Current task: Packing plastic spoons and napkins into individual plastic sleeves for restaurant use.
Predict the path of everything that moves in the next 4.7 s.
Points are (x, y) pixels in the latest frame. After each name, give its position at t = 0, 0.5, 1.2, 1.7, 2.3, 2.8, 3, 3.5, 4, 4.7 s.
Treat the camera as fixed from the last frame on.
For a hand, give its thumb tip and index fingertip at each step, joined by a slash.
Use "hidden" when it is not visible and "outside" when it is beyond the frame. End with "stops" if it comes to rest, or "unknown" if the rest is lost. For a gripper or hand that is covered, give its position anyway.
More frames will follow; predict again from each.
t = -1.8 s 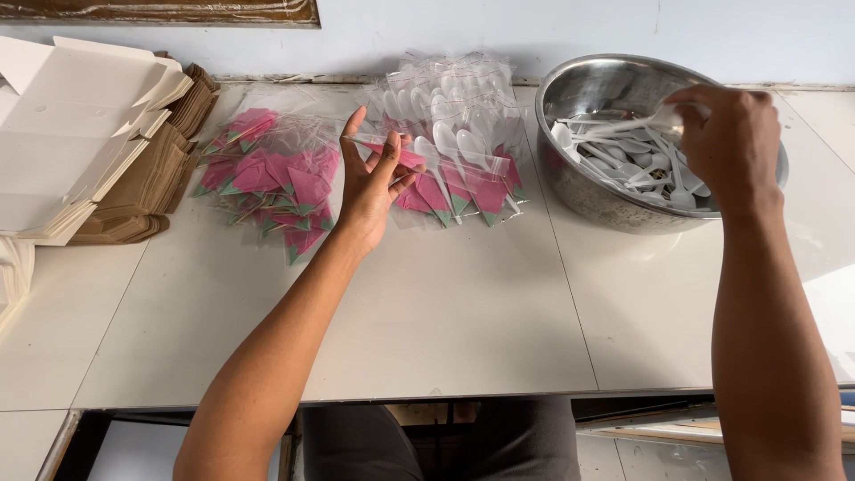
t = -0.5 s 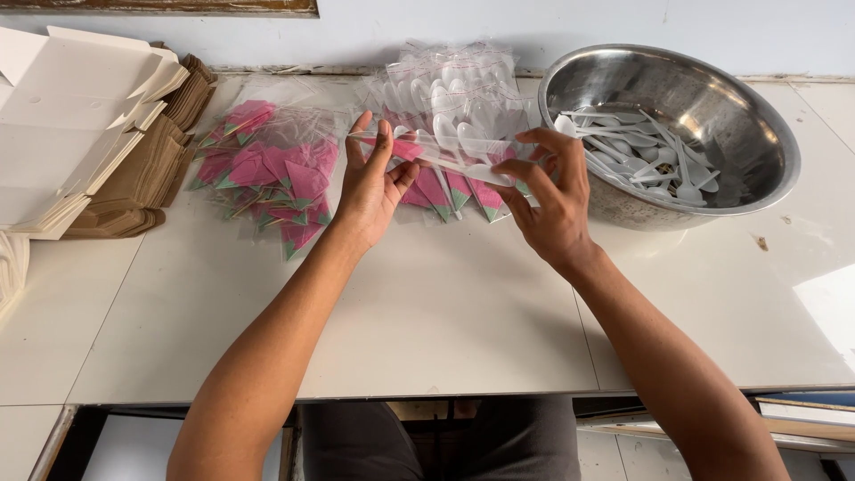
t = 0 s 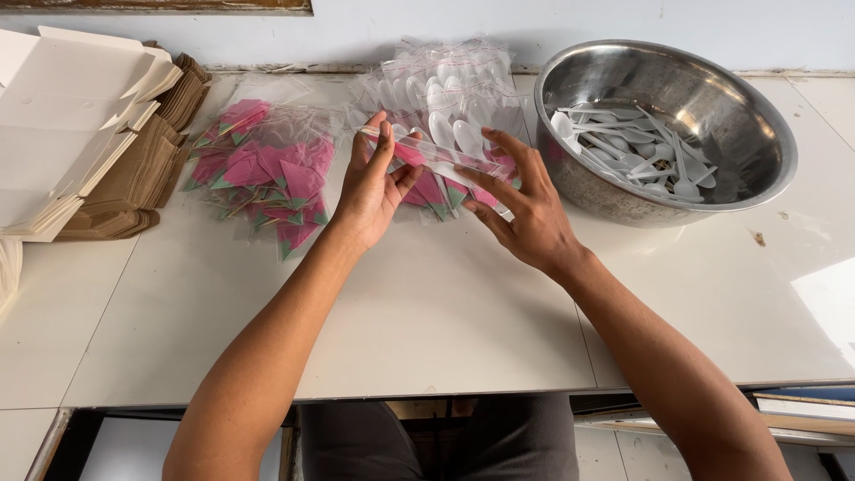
clear plastic sleeve with pink napkin: (438, 163) (474, 153) (455, 141) (470, 148) stops
white plastic spoon: (452, 174) (487, 156) (457, 148) (469, 151) stops
clear plastic sleeve with pink napkin: (302, 160) (302, 160) (302, 160) (301, 159) (299, 158) (359, 137) (463, 183) (472, 204) (463, 231) (468, 208)
left hand: (384, 122)/(382, 115) (434, 160)/(424, 148) (449, 198)/(447, 179) (343, 157)/(336, 146) (299, 161)/(292, 154) (371, 135)/(375, 105) (468, 192)/(479, 172) (454, 172)/(438, 131) (454, 180)/(454, 173) (452, 174)/(420, 151)
right hand: (463, 195)/(456, 169) (536, 151)/(532, 155) (468, 200)/(452, 179) (488, 194)/(468, 177) (478, 194)/(461, 165) (476, 187)/(470, 150) (502, 173)/(473, 173) (493, 176)/(479, 174) (473, 190)/(468, 174) (482, 188)/(485, 176)

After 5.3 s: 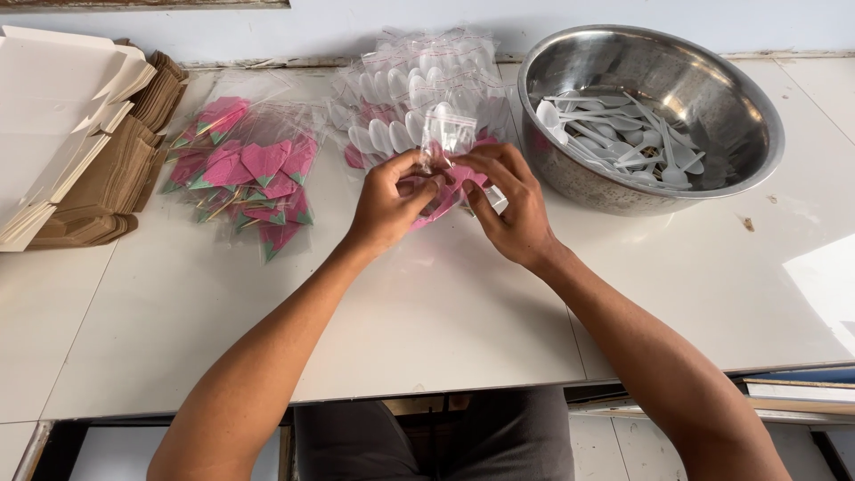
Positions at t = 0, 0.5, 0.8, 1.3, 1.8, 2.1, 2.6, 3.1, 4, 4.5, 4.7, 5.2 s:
clear plastic sleeve with pink napkin: (441, 184) (431, 225) (419, 230) (413, 231) (413, 234) (408, 236) (404, 232) (408, 240) (448, 157) (447, 136) (439, 146) (416, 151)
left hand: (444, 179)/(448, 164) (442, 186)/(449, 177) (440, 188)/(440, 186) (444, 199)/(447, 191) (441, 196)/(444, 196) (439, 202)/(439, 199) (434, 193)/(440, 190) (444, 210)/(437, 200) (405, 166)/(401, 158) (389, 133)/(356, 113) (396, 134)/(360, 110) (382, 131)/(347, 92)
right hand: (471, 177)/(455, 155) (463, 186)/(449, 145) (464, 189)/(453, 154) (460, 192)/(454, 161) (459, 194)/(453, 170) (455, 197)/(450, 180) (466, 183)/(455, 177) (453, 202)/(442, 192) (501, 159)/(498, 154) (477, 173)/(469, 149) (462, 187)/(449, 161) (456, 199)/(440, 175)

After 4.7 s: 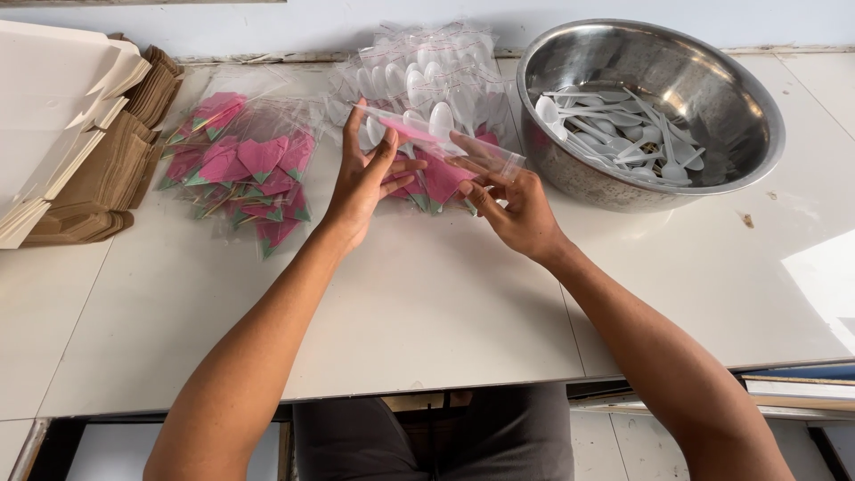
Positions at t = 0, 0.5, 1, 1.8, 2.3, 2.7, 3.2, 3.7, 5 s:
clear plastic sleeve with pink napkin: (438, 142) (415, 147) (398, 133) (387, 131) (389, 131) (388, 129) (376, 124) (410, 143) (433, 153)
white plastic spoon: hidden hidden hidden hidden (610, 132) (621, 56) (467, 120) (436, 154) (443, 170)
left hand: (394, 129)/(358, 105) (380, 127)/(345, 87) (353, 111)/(320, 93) (344, 110)/(312, 94) (347, 113)/(323, 94) (337, 109)/(315, 95) (310, 102)/(295, 102) (358, 113)/(342, 108) (379, 121)/(373, 114)
right hand: (461, 183)/(448, 157) (455, 195)/(439, 170) (494, 158)/(482, 160) (594, 152)/(588, 146) (634, 120)/(618, 123) (692, 47)/(662, 28) (530, 115)/(496, 107) (475, 157)/(467, 159) (458, 173)/(453, 167)

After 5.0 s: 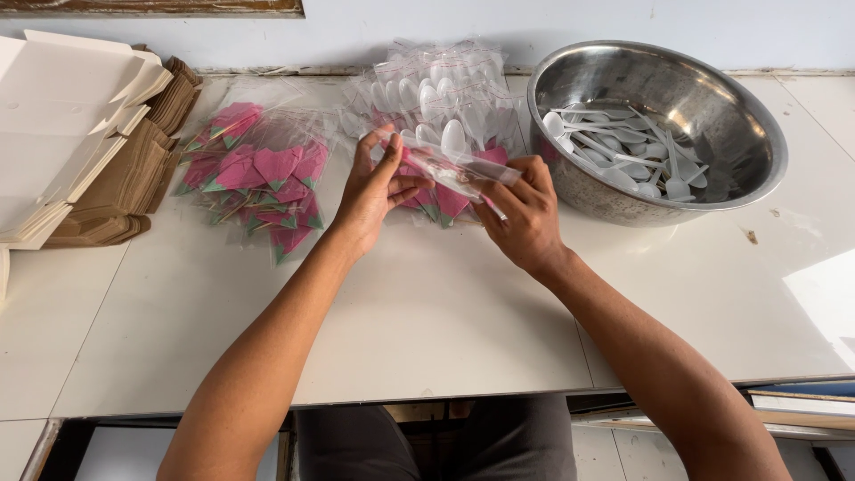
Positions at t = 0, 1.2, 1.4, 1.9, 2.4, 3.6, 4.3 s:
clear plastic sleeve with pink napkin: (448, 166) (387, 110) (389, 126) (437, 154) (434, 162) stops
white plastic spoon: (457, 183) (383, 111) (391, 117) (437, 157) stops
clear plastic sleeve with pink napkin: (278, 148) (278, 148) (278, 148) (278, 148) (278, 148) (361, 133) (465, 181)
left hand: (398, 135)/(389, 128) (377, 156)/(375, 152) (384, 162)/(376, 149) (419, 206)/(414, 141) (397, 173)/(393, 149) (328, 136)/(328, 111) (449, 192)/(467, 166)
right hand: (472, 185)/(467, 180) (469, 209)/(454, 177) (472, 212)/(457, 188) (473, 212)/(459, 178) (468, 214)/(457, 176) (469, 211)/(458, 170) (478, 179)/(498, 138)

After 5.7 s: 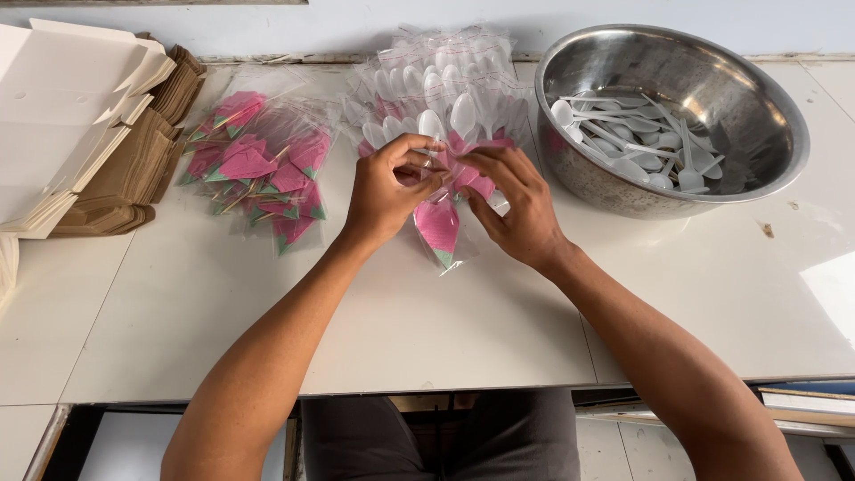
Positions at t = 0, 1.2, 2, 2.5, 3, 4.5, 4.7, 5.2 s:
clear plastic sleeve with pink napkin: (441, 211) (464, 156) (448, 141) (429, 139) (417, 136) (400, 126) (397, 124) (377, 114)
white plastic spoon: hidden hidden hidden hidden hidden (673, 123) (694, 77) (551, 41)
left hand: (450, 177)/(441, 147) (432, 180)/(429, 162) (402, 122)/(369, 86) (383, 116)/(367, 86) (370, 109)/(355, 89) (347, 102)/(335, 89) (347, 102)/(333, 88) (313, 96)/(320, 98)
right hand: (462, 182)/(454, 155) (508, 154)/(507, 149) (466, 186)/(450, 173) (462, 193)/(455, 168) (482, 181)/(467, 158) (678, 141)/(677, 136) (694, 93)/(684, 94) (582, 81)/(564, 53)

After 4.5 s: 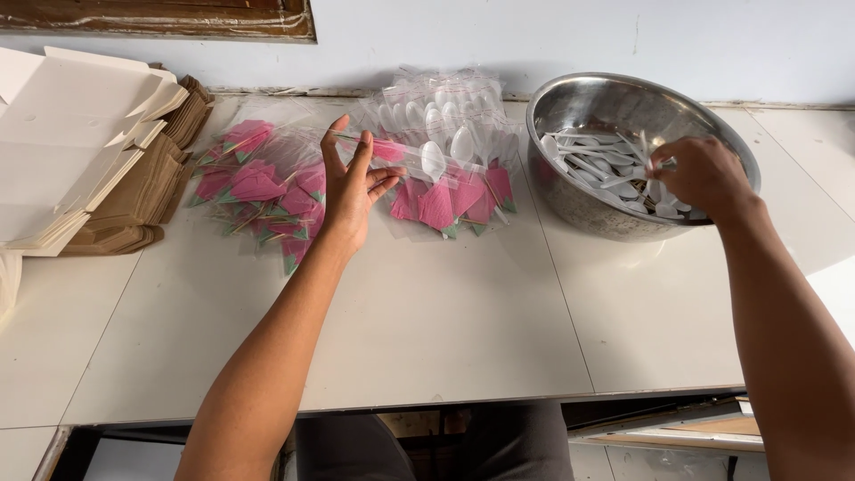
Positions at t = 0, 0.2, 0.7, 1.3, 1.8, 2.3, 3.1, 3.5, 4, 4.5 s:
clear plastic sleeve with pink napkin: (412, 155) (409, 153) (389, 144) (383, 144) (421, 161) (425, 164) (465, 173) (477, 182) (398, 153) (425, 176)
white plastic spoon: (647, 158) (664, 119) (547, 86) (494, 139) (451, 174) (435, 176) (460, 179) (481, 194) (408, 153) (430, 179)
left hand: (366, 133)/(351, 121) (366, 133)/(350, 120) (334, 127)/(335, 129) (329, 125)/(320, 128) (369, 136)/(358, 133) (374, 137)/(363, 135) (402, 150)/(378, 136) (454, 216)/(452, 194) (404, 191)/(397, 180) (415, 208)/(399, 148)
right hand: (652, 173)/(650, 169) (664, 133)/(655, 133) (573, 121)/(558, 97) (559, 142)/(537, 131) (502, 175)/(501, 168) (483, 187)/(486, 182) (503, 181)/(502, 171) (512, 170)/(511, 152) (480, 209)/(465, 193) (477, 222)/(462, 199)

